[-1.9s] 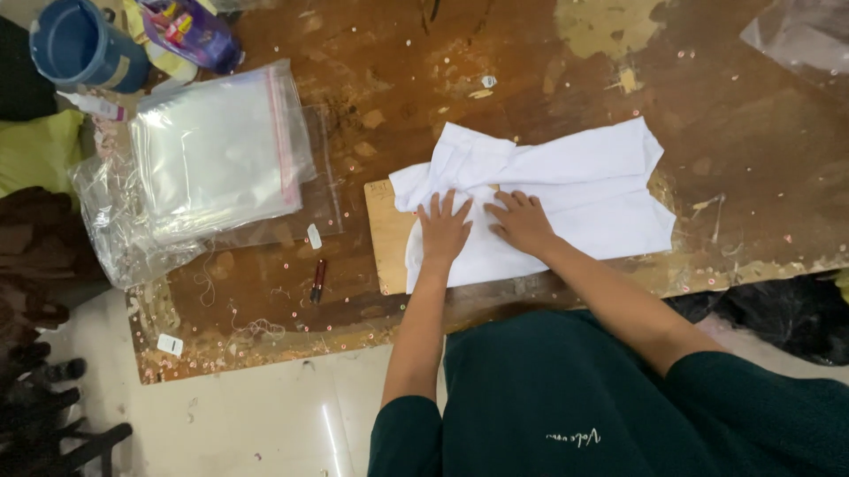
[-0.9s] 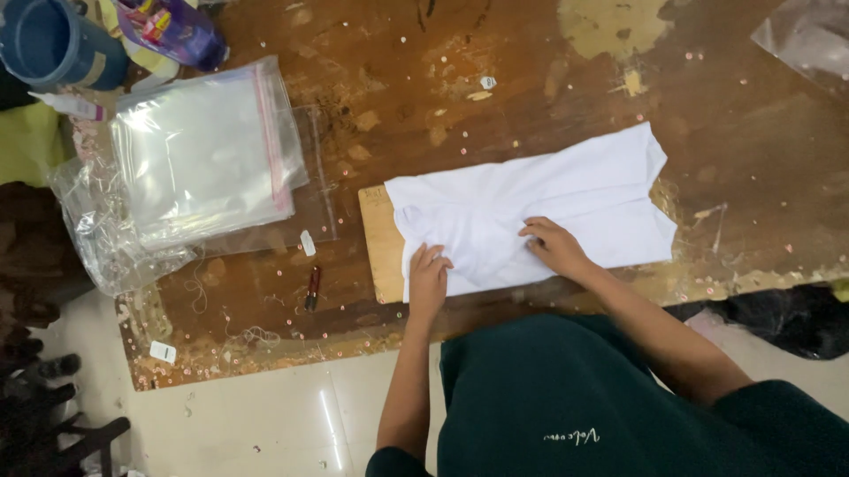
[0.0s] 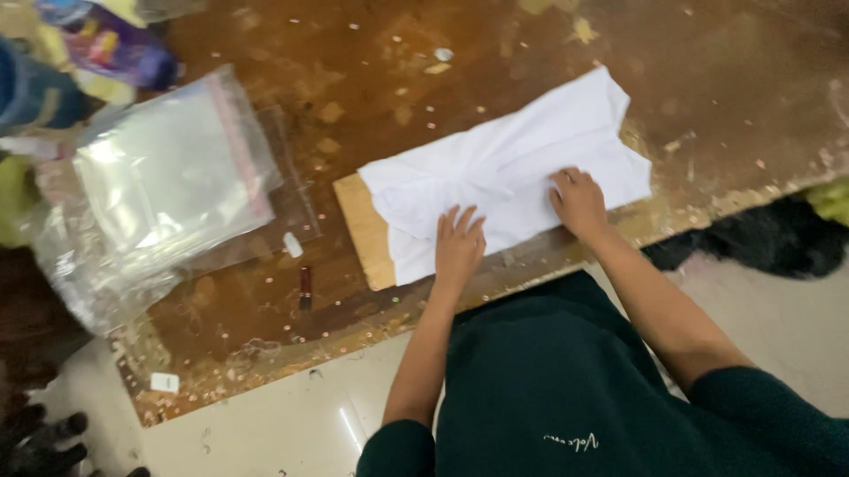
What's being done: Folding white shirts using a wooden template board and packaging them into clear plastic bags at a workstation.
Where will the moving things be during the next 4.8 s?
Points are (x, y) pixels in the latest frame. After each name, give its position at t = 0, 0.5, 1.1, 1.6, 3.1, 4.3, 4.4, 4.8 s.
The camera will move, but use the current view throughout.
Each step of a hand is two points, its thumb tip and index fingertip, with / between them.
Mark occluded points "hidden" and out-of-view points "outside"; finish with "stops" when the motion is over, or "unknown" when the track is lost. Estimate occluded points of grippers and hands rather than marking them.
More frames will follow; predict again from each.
white shirt: (501, 182) (510, 178) (528, 166) (518, 165) (430, 204) (393, 177) (415, 188) (446, 199)
wooden template board: (363, 231) (363, 231) (363, 231) (363, 231) (363, 231) (440, 189) (496, 187) (529, 226)
left hand: (479, 232)/(484, 218) (515, 159)/(520, 143) (478, 148)/(471, 135) (446, 145)/(421, 137) (449, 256)/(463, 255) (416, 283)/(411, 286) (445, 283)/(446, 278) (489, 277)/(487, 266)
right hand: (555, 190)/(553, 177) (613, 123)/(606, 115) (617, 123)/(612, 105) (580, 123)/(590, 84) (400, 145)/(400, 156) (409, 121)/(403, 116) (429, 122)/(416, 117) (505, 157)/(486, 159)

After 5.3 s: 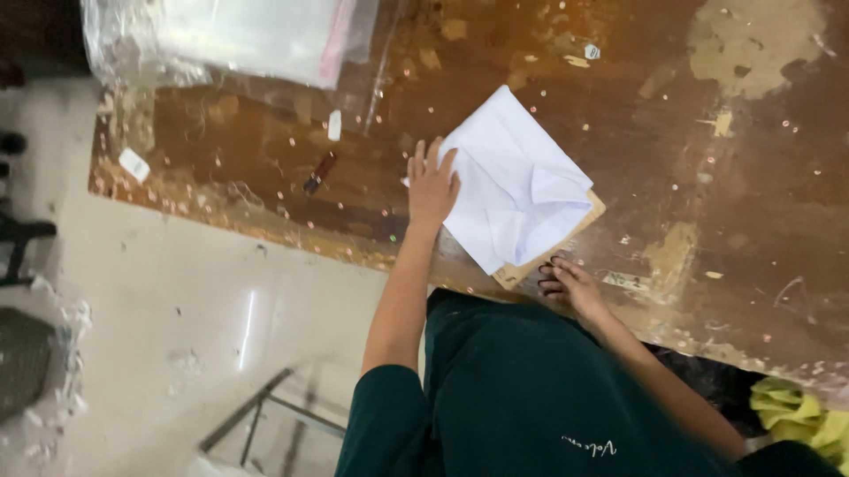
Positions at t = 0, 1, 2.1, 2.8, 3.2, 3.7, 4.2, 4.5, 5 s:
white shirt: (504, 179) (502, 173) (498, 175) (519, 210) (524, 169) (515, 177) (546, 200) (589, 236) (617, 276)
wooden template board: (550, 246) (691, 217) stops
clear plastic bag: hidden (303, 98) (303, 98) (303, 98) (303, 98) (310, 76) (431, 108) (478, 141) (496, 142)
left hand: (453, 177)/(454, 153) (497, 202)/(502, 172) (486, 242)/(451, 236) (485, 236)/(464, 207) (517, 220)/(521, 203) (370, 98)/(359, 90) (463, 192)/(462, 185) (499, 245)/(498, 230) (544, 223)/(559, 201)
right hand: (556, 269)/(553, 262) (648, 269)/(650, 266) (564, 175)/(577, 169) (552, 208)/(583, 182) (507, 171)/(518, 180) (511, 170)/(519, 180) (543, 196)/(548, 215) (582, 236)/(586, 254) (609, 278)/(612, 294)

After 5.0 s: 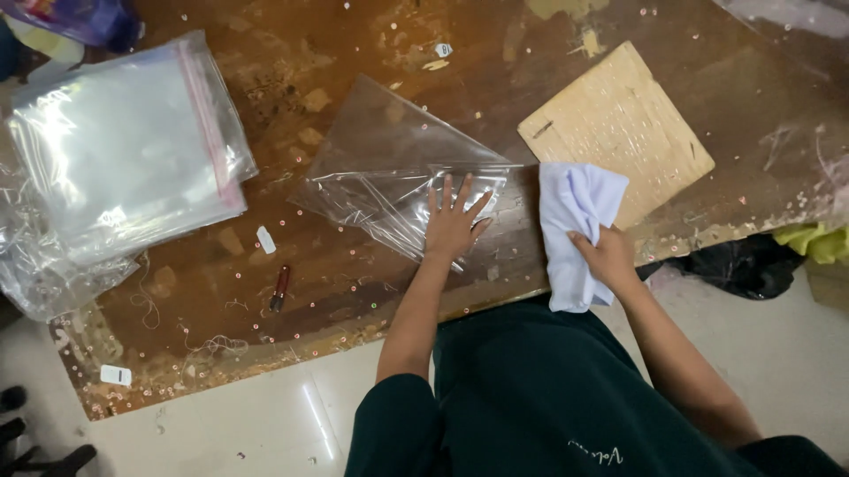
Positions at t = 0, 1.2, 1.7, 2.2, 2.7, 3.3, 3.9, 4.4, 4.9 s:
white shirt: (580, 229) (459, 175) (475, 196) (471, 193) (475, 157) (467, 160) (439, 128) (449, 141) (447, 146)
clear plastic bag: (409, 172) (445, 170) (455, 184) (452, 181) (460, 128) (452, 138) (435, 112) (456, 157) (454, 160)
left hand: (490, 219)/(492, 192) (562, 281)/(577, 257) (483, 254)/(469, 228) (454, 244)/(424, 246) (516, 182)/(505, 162) (450, 261)/(426, 235) (402, 231)/(368, 200) (423, 266)/(404, 247) (423, 271)/(426, 263)
right hand: (574, 235)/(585, 246) (462, 216)/(469, 182) (480, 289)/(472, 269) (534, 217)/(534, 183) (500, 216)/(474, 226) (562, 183)/(564, 179) (540, 172)/(541, 177) (546, 219)/(551, 197) (431, 274)/(428, 267)

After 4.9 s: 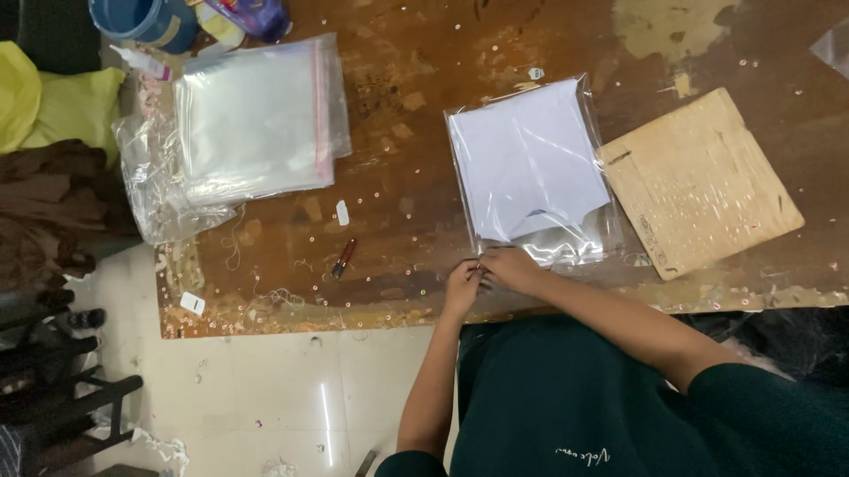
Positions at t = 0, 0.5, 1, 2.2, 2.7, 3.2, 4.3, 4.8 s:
white shirt: (527, 159) (526, 163) (524, 164) (525, 174) (518, 153) (508, 164) outside outside
clear plastic bag: (531, 172) (529, 176) (526, 179) (525, 174) (519, 153) (508, 163) outside outside
left hand: (481, 270)/(485, 265) (474, 259)/(479, 261) (454, 255)/(454, 245) (475, 236)/(464, 241) (615, 206)/(610, 205) (542, 233)/(539, 223) (489, 173)/(484, 157) (514, 226)/(510, 207)
right hand: (487, 275)/(485, 269) (553, 278)/(555, 276) (800, 252)/(831, 229) (589, 245)/(591, 227) (526, 249)/(526, 229) (529, 266)/(524, 257) outside (521, 224)/(507, 195)

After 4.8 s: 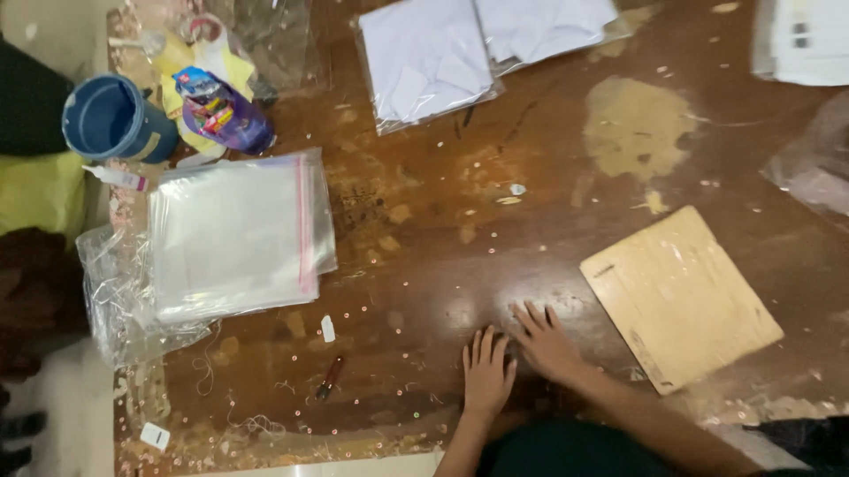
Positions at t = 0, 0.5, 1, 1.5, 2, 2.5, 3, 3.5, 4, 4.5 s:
white shirt: hidden hidden outside outside outside outside outside outside (565, 328) (537, 300)
left hand: (514, 358)/(507, 336) outside/(586, 470) outside outside outside outside outside outside (454, 406)/(445, 399) (493, 315)/(479, 290)
right hand: (517, 346)/(501, 317) outside/(571, 455) outside outside outside outside outside outside (492, 319)/(486, 280) (596, 307)/(608, 276)

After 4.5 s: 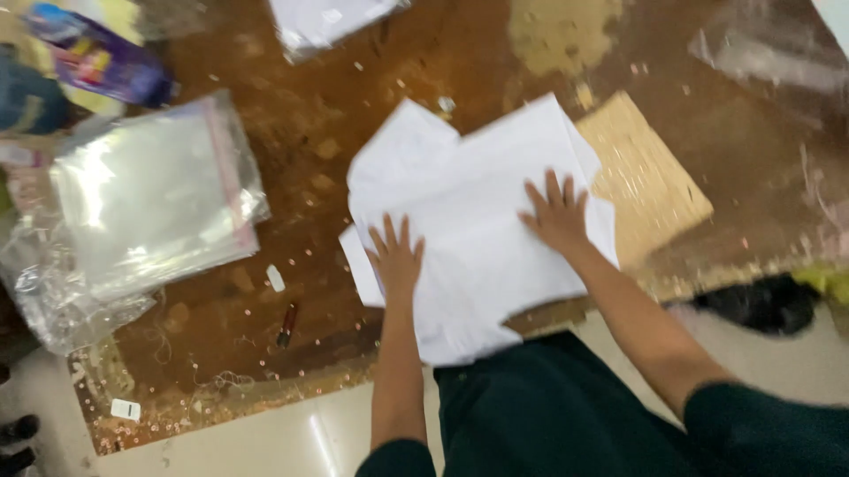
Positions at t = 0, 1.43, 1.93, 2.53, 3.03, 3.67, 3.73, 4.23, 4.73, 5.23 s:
wooden template board: (643, 179) (561, 93) (418, 254) (423, 245) (405, 238) stops
white shirt: (471, 225) (465, 238) (492, 232) (492, 232) (503, 241) (520, 246) (521, 238) (501, 224) (498, 210) (494, 203)
left hand: (423, 245)/(406, 223) (417, 312)/(415, 300) (352, 309)/(343, 300) (357, 305)/(346, 292) (400, 394)/(406, 391) (444, 350)/(430, 336) (429, 323)/(425, 313) (448, 334)/(447, 317) (442, 324)/(435, 304) (387, 244)/(374, 232)
right hand: (521, 220)/(529, 188) (609, 98)/(617, 80) (415, 217)/(419, 197) (616, 319)/(636, 307) (603, 294)/(625, 283) (615, 287)/(626, 285) (616, 275)/(628, 272) (511, 312)/(514, 287) (570, 260)/(582, 248) (561, 178)/(564, 170)

